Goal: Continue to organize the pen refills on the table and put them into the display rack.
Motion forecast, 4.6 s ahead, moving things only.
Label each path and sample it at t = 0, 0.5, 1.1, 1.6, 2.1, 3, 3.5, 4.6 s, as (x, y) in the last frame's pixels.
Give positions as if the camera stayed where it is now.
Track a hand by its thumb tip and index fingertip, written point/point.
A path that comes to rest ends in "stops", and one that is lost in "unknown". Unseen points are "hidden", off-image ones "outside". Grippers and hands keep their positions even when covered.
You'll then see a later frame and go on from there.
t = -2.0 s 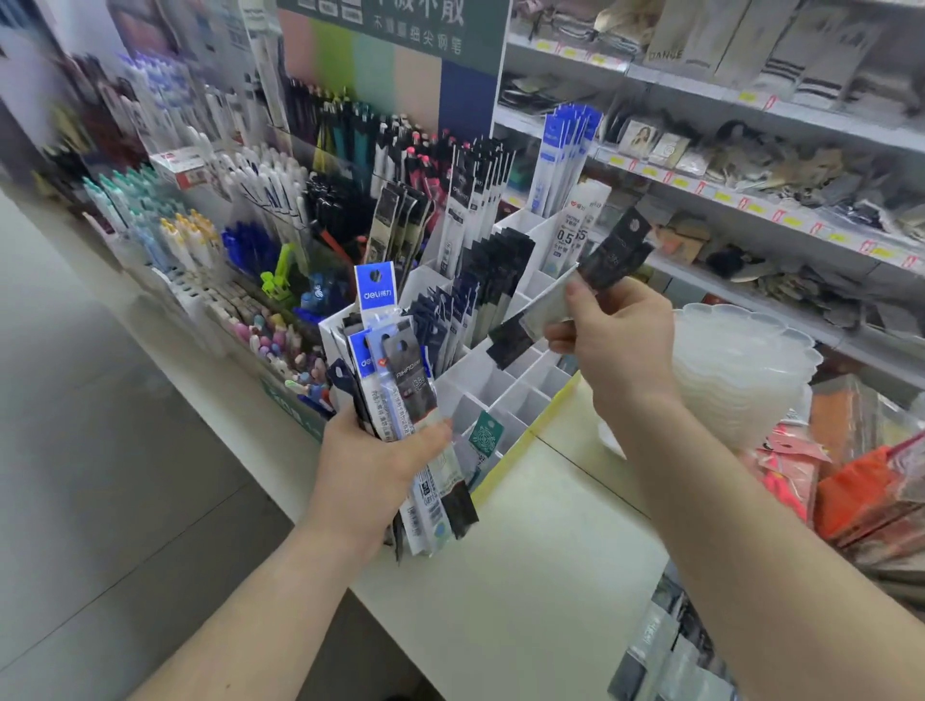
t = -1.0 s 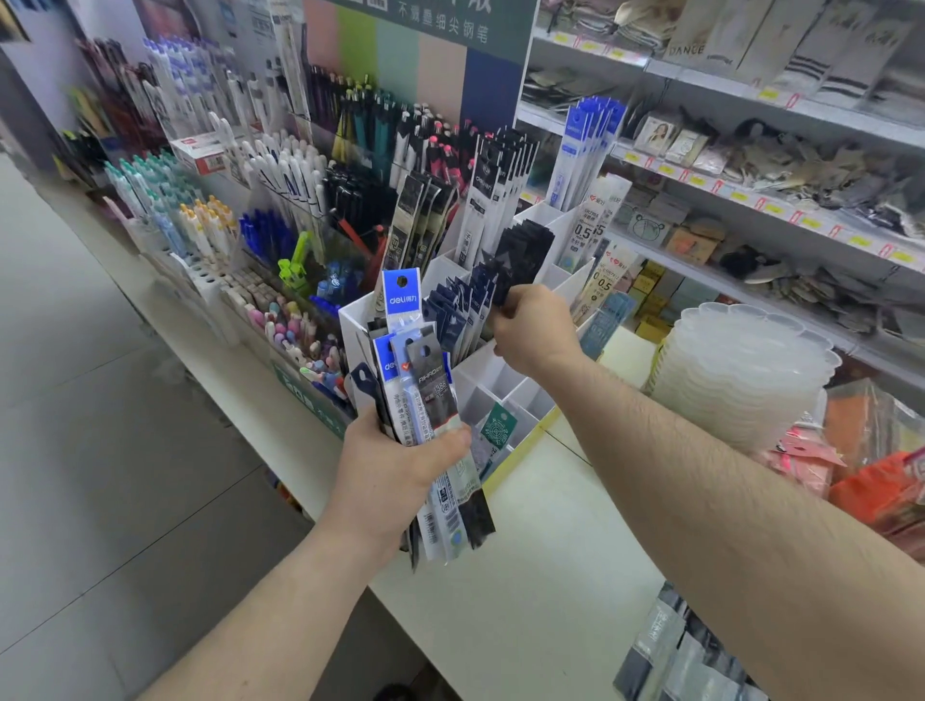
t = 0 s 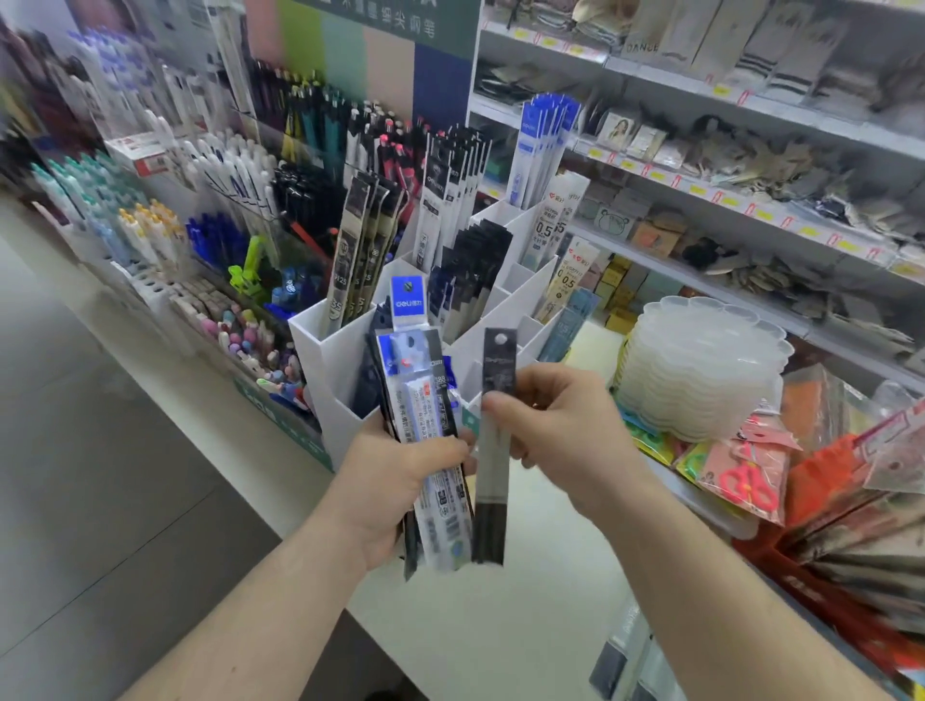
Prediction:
bundle of assorted pen refill packets: (426, 445) (371, 435) (397, 441) (481, 484) (508, 490) (489, 404) (475, 401) (539, 471)
black and gray refill packet: (494, 445) (515, 276) (475, 273) hidden hidden hidden hidden hidden
light blue refill packet: (432, 445) (369, 424) (398, 433) (494, 478) (581, 498) (612, 318) (567, 330) (591, 323)
black and gray refill packet: hidden (390, 411) (417, 420) (479, 457) (538, 491) (515, 405) (507, 401) (621, 481)
blue Deli refill packet: (421, 397) (361, 384) (396, 388) (461, 418) (520, 445) (493, 362) (484, 354) (552, 430)
blue Deli refill packet: hidden hidden hidden hidden (509, 490) (489, 404) (480, 399) (549, 473)
left hand: (466, 451)/(471, 423) (413, 427)/(410, 412) (445, 445)/(439, 425) (522, 509)/(537, 460) (547, 508)/(558, 471) (534, 423)/(523, 396) (507, 412)/(511, 393) (585, 493)/(589, 461)
right hand: (488, 398)/(485, 404) (523, 264)/(524, 267) (459, 305)/(459, 314) (483, 445)/(505, 457) (589, 449)/(581, 461) (611, 324)/(606, 321) (555, 345)/(550, 350) (602, 443)/(590, 437)

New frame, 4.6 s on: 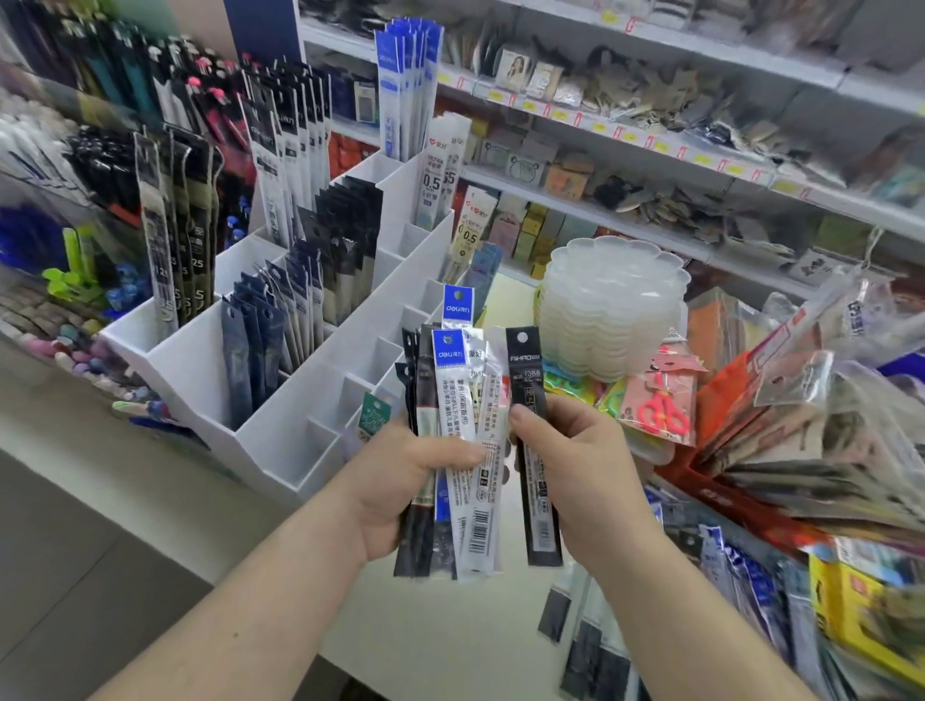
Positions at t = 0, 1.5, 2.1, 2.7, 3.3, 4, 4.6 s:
bundle of assorted pen refill packets: (448, 451) (450, 453) (464, 460) (436, 451) (443, 468) (431, 464) (433, 459)
black and gray refill packet: (533, 445) (540, 486) (540, 472) (585, 477) (566, 474) (527, 462) (472, 425)
cream 0.5 refill packet: hidden (454, 434) (469, 446) (434, 440) (442, 453) (428, 451) (437, 439)
cream 0.5 refill packet: (486, 470) (493, 501) (489, 478) (540, 498) (502, 454) (485, 450) (483, 435)
blue Deli refill packet: (457, 405) (451, 411) (477, 418) (440, 417) (446, 425) (433, 421) (443, 413)
blue Deli refill packet: (460, 451) (485, 456) (508, 445) (479, 437) (486, 441) (472, 429) (474, 431)
left hand: (496, 467)/(502, 429) (498, 442)/(483, 425) (525, 477)/(499, 427) (469, 468)/(466, 434) (488, 484)/(494, 433) (481, 485)/(487, 431) (469, 461)/(474, 421)
right hand: (511, 408)/(497, 406) (483, 476)/(487, 453) (495, 429)/(492, 428) (532, 460)/(526, 448) (497, 435)/(521, 439) (499, 455)/(510, 435) (404, 443)/(461, 456)

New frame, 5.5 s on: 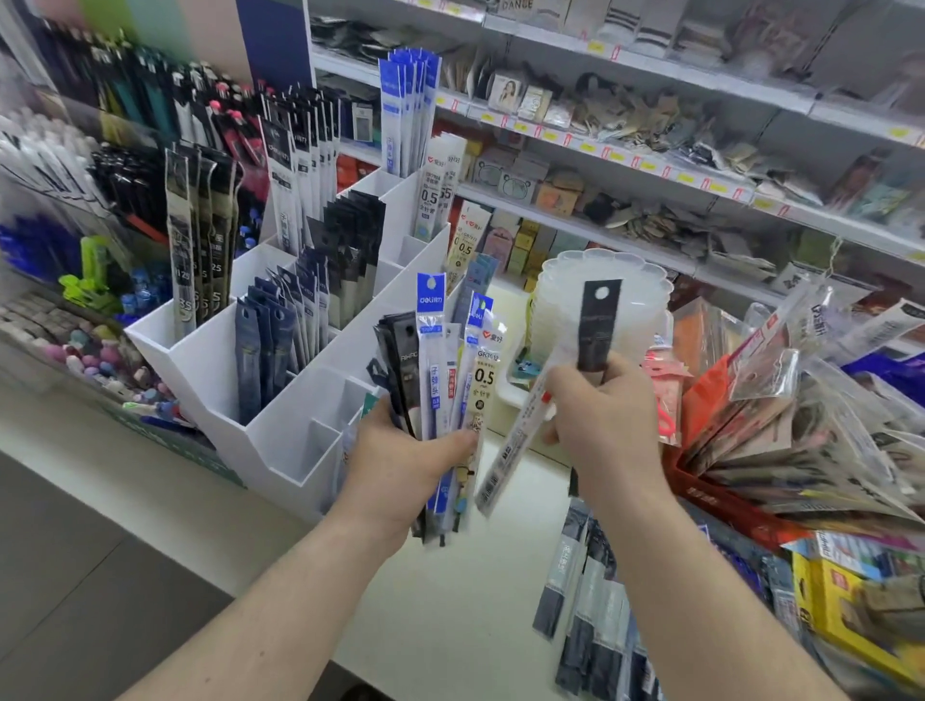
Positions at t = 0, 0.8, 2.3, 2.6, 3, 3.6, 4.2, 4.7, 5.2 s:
bundle of assorted pen refill packets: (429, 426) (432, 436) (371, 343) (364, 343) (376, 345) (327, 373) (241, 390) (238, 396) (263, 405)
black and gray refill packet: (593, 376) (549, 413) (526, 233) (482, 265) (479, 299) (459, 306) (415, 239) (356, 238) (350, 256)
cream 0.5 refill packet: (517, 434) (495, 430) (484, 221) (451, 248) (457, 240) stops
cream 0.5 refill packet: (477, 412) (475, 431) (481, 223) (452, 248) (454, 240) (454, 240) hidden hidden hidden
blue Deli refill packet: (435, 397) (432, 403) (365, 318) (363, 319) (372, 321) (324, 341) (224, 357) (228, 359) (250, 362)
blue Deli refill packet: (462, 405) (462, 409) (397, 327) (395, 327) (401, 329) (363, 355) (276, 367) (279, 367) (304, 372)
white and pale blue 0.5 refill packet: hidden hidden (385, 342) (381, 343) (390, 344) (348, 374) (262, 389) (264, 394) (286, 401)
left hand: (469, 441)/(453, 400) (473, 451)/(467, 406) (403, 350)/(388, 324) (397, 352)/(379, 324) (406, 353)/(387, 330) (373, 379)/(345, 351) (289, 392)/(254, 366) (292, 394)/(258, 367) (312, 400)/(280, 363)
right hand: (552, 375)/(556, 393) (490, 394)/(499, 391) (490, 218)/(496, 224) (450, 257)/(456, 261) (463, 253)/(458, 287) (464, 279)/(466, 275) (412, 246)/(406, 244) (346, 254)/(349, 277) (344, 297)/(343, 302)

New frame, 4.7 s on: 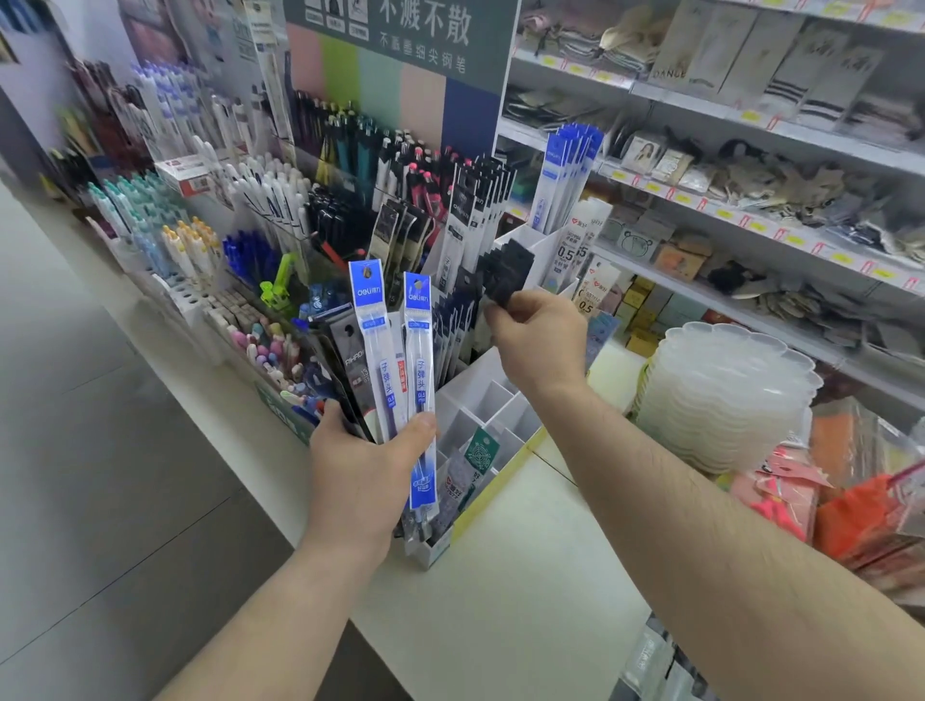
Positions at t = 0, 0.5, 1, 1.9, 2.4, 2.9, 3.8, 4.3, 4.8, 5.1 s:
bundle of assorted pen refill packets: (384, 409) (403, 422) (492, 443) (535, 460) (531, 457) (528, 432) (465, 324) (459, 325) (466, 339) (480, 347)
blue Deli refill packet: (383, 376) (400, 382) (495, 410) (588, 431) (587, 436) (594, 420) (587, 164) (574, 175) (542, 196) (544, 194)
blue Deli refill packet: (421, 390) (441, 400) (535, 430) (617, 451) (607, 462) (601, 428) (596, 167) (581, 175) (549, 196) (551, 194)
white and pale blue 0.5 refill packet: (405, 412) (422, 422) (512, 438) (556, 469) (556, 460) (561, 441) (494, 325) (493, 326) (499, 335) (513, 347)
left hand: (427, 416)/(404, 387) (445, 426)/(422, 387) (531, 450)/(544, 422) (591, 475)/(582, 433) (590, 469)/(581, 428) (578, 450)/(568, 404) (511, 329)/(486, 302) (512, 334)/(487, 307) (516, 343)/(491, 317) (528, 356)/(504, 329)
right hand: (490, 299)/(487, 320) (477, 336)/(475, 340) (517, 411)/(511, 409) (608, 432)/(609, 417) (590, 446)/(583, 445) (596, 414)/(596, 431) (579, 177)/(587, 183) (568, 176)/(571, 190) (526, 214)/(533, 222) (533, 215)/(538, 220)

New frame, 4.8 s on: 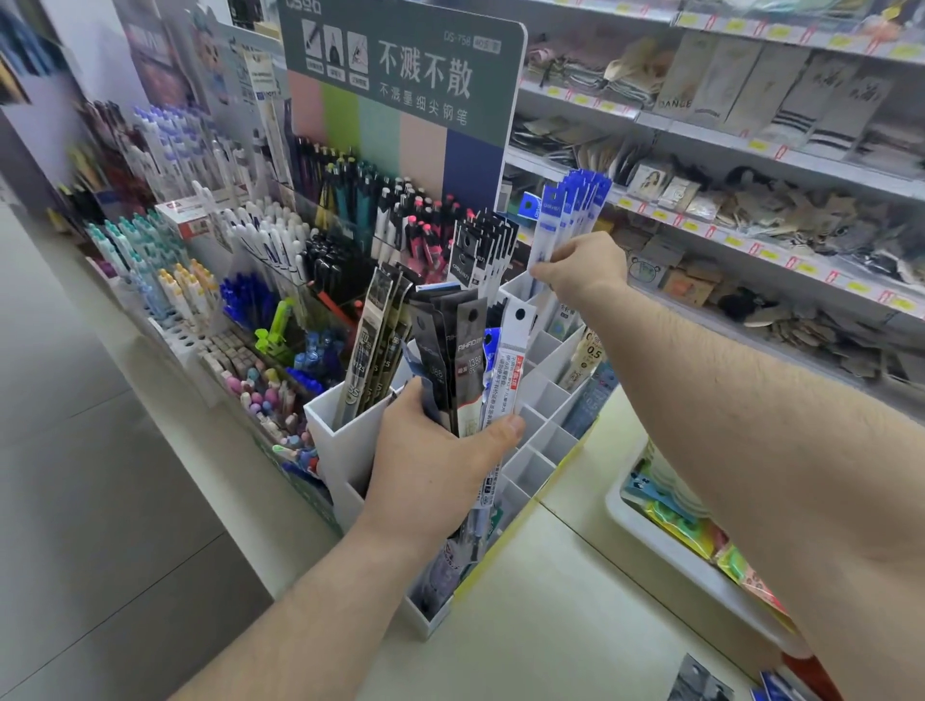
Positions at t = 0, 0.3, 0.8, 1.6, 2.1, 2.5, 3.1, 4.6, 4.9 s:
bundle of assorted pen refill packets: (465, 412) (480, 420) (482, 433) (539, 519) (526, 531) (524, 544) (382, 520) (504, 561) (501, 537)
white and pale blue 0.5 refill packet: (502, 408) (518, 421) (518, 438) (637, 517) (671, 572) (650, 577) (688, 502) (579, 537) (569, 515)
small clear refill packet with blue top: hidden hidden hidden (573, 541) (556, 560) (549, 573) (600, 474) (434, 506) (434, 506)
left hand: (519, 417)/(493, 388) (533, 430)/(507, 400) (535, 438)/(512, 405) (572, 527)/(590, 492) (572, 544)/(569, 510) (570, 552)/(576, 515) (424, 518)/(422, 497) (570, 570)/(551, 549) (556, 552)/(551, 529)
right hand: (530, 261)/(538, 268) (539, 263)/(544, 267) (544, 273)/(560, 285) (642, 445)/(621, 457) (664, 485)/(595, 474) (581, 513)/(573, 509) (646, 429)/(646, 456) (581, 466)/(570, 474) (606, 459)/(571, 475)

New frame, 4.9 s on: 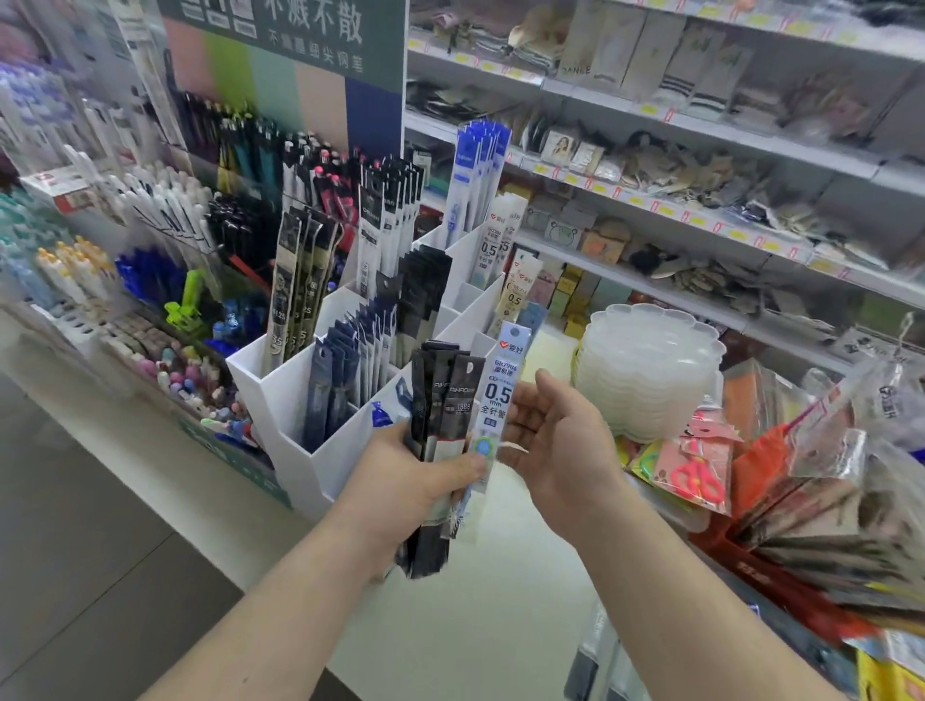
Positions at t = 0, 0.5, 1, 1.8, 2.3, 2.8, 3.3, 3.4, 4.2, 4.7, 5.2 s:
bundle of assorted pen refill packets: (435, 457) (424, 408) (428, 380) (454, 417) (483, 463) (477, 482) (481, 487) (478, 483) (481, 472) (432, 406) (371, 391)
white and pale blue 0.5 refill packet: (490, 422) (567, 301) (546, 226) (494, 245) stops
small bunch of black and gray refill packets: hidden hidden hidden (460, 417) (534, 461) (540, 483) (579, 489) (577, 490) (532, 483) (552, 383) (540, 248)
left hand: (485, 461)/(479, 443) (463, 402)/(450, 394) (465, 376)/(451, 368) (504, 407)/(488, 399) (513, 463)/(536, 445) (519, 479)/(520, 454) (506, 479)/(514, 468) (514, 477)/(507, 457) (524, 477)/(507, 446) (475, 403)/(457, 393) (407, 380)/(393, 380)
right hand: (522, 377)/(493, 396) (561, 309)/(558, 313) (540, 240)/(535, 243) (501, 300)/(501, 311) (535, 413)/(538, 433) (525, 427)/(537, 434) (569, 434)/(584, 430) (563, 438)/(578, 432) (531, 438)/(517, 455) (554, 362)/(561, 365) (536, 240)/(539, 248)

